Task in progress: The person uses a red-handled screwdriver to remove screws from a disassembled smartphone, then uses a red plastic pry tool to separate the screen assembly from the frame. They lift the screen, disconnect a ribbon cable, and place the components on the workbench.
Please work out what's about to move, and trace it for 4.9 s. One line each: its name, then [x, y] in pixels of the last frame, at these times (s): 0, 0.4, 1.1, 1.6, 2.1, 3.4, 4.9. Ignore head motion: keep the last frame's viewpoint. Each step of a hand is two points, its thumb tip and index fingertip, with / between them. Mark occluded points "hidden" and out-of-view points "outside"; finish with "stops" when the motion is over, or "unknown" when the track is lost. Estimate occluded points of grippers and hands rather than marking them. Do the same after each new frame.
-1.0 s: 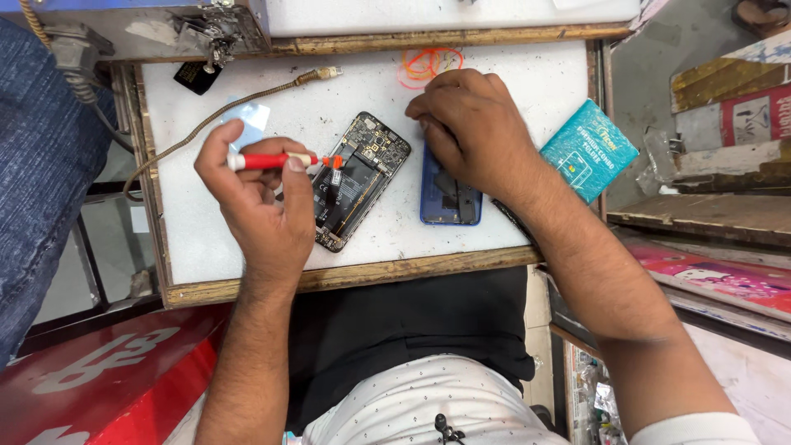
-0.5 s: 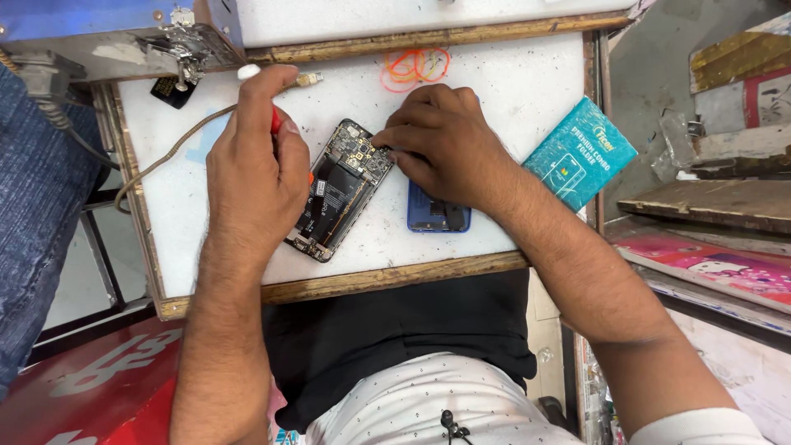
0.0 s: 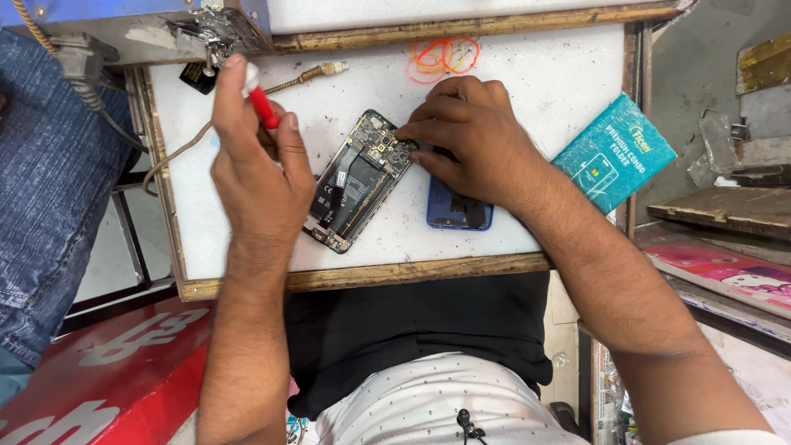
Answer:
red-handled screwdriver: [271, 121] [307, 145] [366, 145] [370, 144] hidden [379, 139] [227, 177]
left hand: [294, 112]/[246, 71] [336, 139]/[282, 88] [387, 144]/[349, 115] [389, 146]/[355, 116] [394, 155]/[412, 135] [394, 149]/[373, 107] [314, 155]/[322, 134]
right hand: [414, 162]/[401, 132] [418, 152]/[401, 130] [440, 117]/[426, 108] [440, 120]/[426, 111] [439, 120]/[428, 110] [436, 124]/[422, 114] [410, 176]/[393, 135]

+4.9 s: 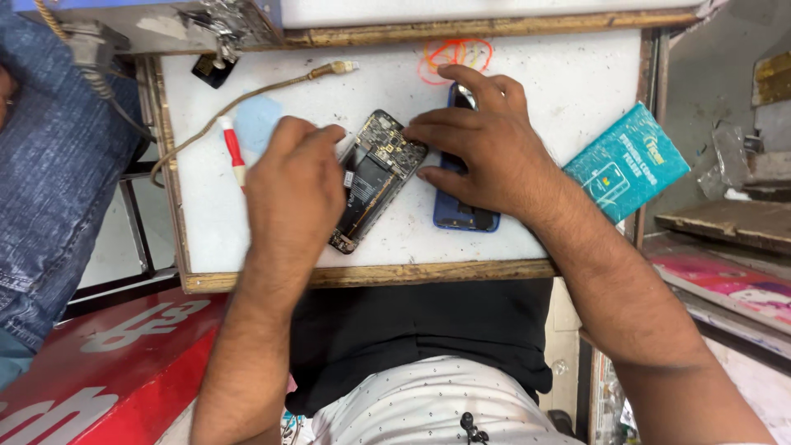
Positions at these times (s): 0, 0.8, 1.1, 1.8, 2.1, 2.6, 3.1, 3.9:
phone motherboard: [393, 142] [393, 142] [393, 142] [391, 142] [391, 142] [402, 142] [399, 139] [470, 172]
left hand: [330, 148]/[338, 127] [345, 150]/[355, 129] [344, 130]/[355, 127] [367, 128]/[377, 116] [365, 127]/[375, 115] [315, 112]/[331, 98] [398, 148]/[392, 135] [439, 200]/[438, 145]
right hand: [424, 175]/[410, 132] [420, 173]/[413, 135] [418, 174]/[408, 131] [428, 160]/[430, 143] [427, 161]/[431, 145] [430, 160]/[440, 154] [430, 148]/[429, 114] [535, 52]/[526, 38]

